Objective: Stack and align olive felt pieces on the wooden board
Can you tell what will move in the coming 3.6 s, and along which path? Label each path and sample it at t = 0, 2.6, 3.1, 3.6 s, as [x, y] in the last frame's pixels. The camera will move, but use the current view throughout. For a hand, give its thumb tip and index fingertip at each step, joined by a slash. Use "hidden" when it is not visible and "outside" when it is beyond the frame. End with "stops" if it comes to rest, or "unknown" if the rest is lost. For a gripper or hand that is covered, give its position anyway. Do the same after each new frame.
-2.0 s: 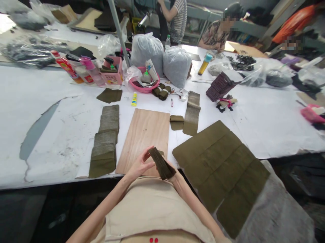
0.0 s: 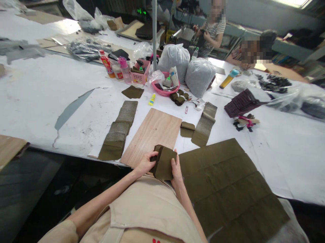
stack of olive felt pieces: [166, 164] [142, 193] [145, 186] [148, 179]
stack of olive felt pieces: [156, 157] [82, 138] stops
left hand: [161, 160]/[163, 155] [136, 158]/[142, 154] [136, 158]/[142, 154] [139, 167]/[145, 176]
right hand: [172, 159]/[177, 151] [146, 186]/[147, 183] unknown

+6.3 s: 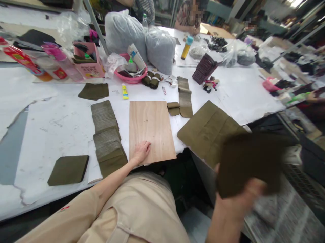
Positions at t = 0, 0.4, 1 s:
stack of olive felt pieces: hidden [162, 172] [170, 162]
left hand: [148, 146]/[150, 145] [149, 146]/[151, 146] [162, 157]/[167, 163]

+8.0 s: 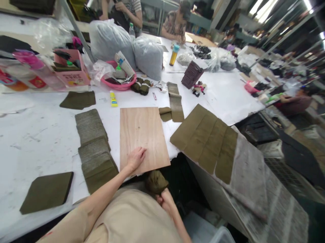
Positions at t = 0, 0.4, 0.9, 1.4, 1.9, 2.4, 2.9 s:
stack of olive felt pieces: [156, 182] [163, 167] [165, 161] [164, 159] [161, 158] [160, 154] [158, 156]
left hand: [144, 150]/[146, 149] [144, 150]/[146, 151] [159, 165]/[162, 167] [162, 160]/[164, 157] [159, 160]/[160, 154] [160, 159]/[159, 154] [157, 157]/[157, 154]
right hand: [162, 174]/[160, 175] [165, 170]/[162, 174] [168, 165]/[164, 168] [167, 166]/[164, 165] [169, 155]/[165, 153] [163, 158]/[162, 153] [161, 157]/[159, 154]

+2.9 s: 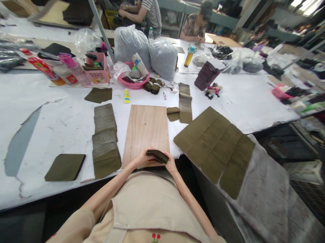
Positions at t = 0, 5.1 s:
stack of olive felt pieces: [157, 156] [189, 179]
left hand: [157, 157]/[157, 154] [193, 176]/[190, 175]
right hand: [160, 157]/[159, 154] [197, 179]/[198, 176]

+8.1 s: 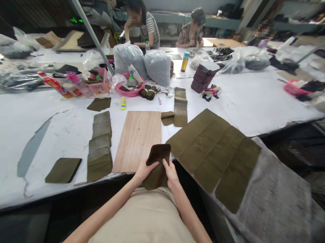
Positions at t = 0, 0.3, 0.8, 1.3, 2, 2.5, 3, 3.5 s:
stack of olive felt pieces: [157, 166] [147, 158] [138, 149] [135, 142] [131, 129] stops
left hand: [158, 163]/[157, 158] [147, 154]/[149, 153] [138, 144]/[138, 141] [134, 137]/[137, 137] [129, 124]/[129, 122] [129, 126]/[125, 121] stops
right hand: [164, 159]/[161, 158] [153, 152]/[153, 151] [142, 144]/[143, 144] [140, 139]/[143, 137] [135, 128]/[137, 126] [135, 127]/[138, 124] stops

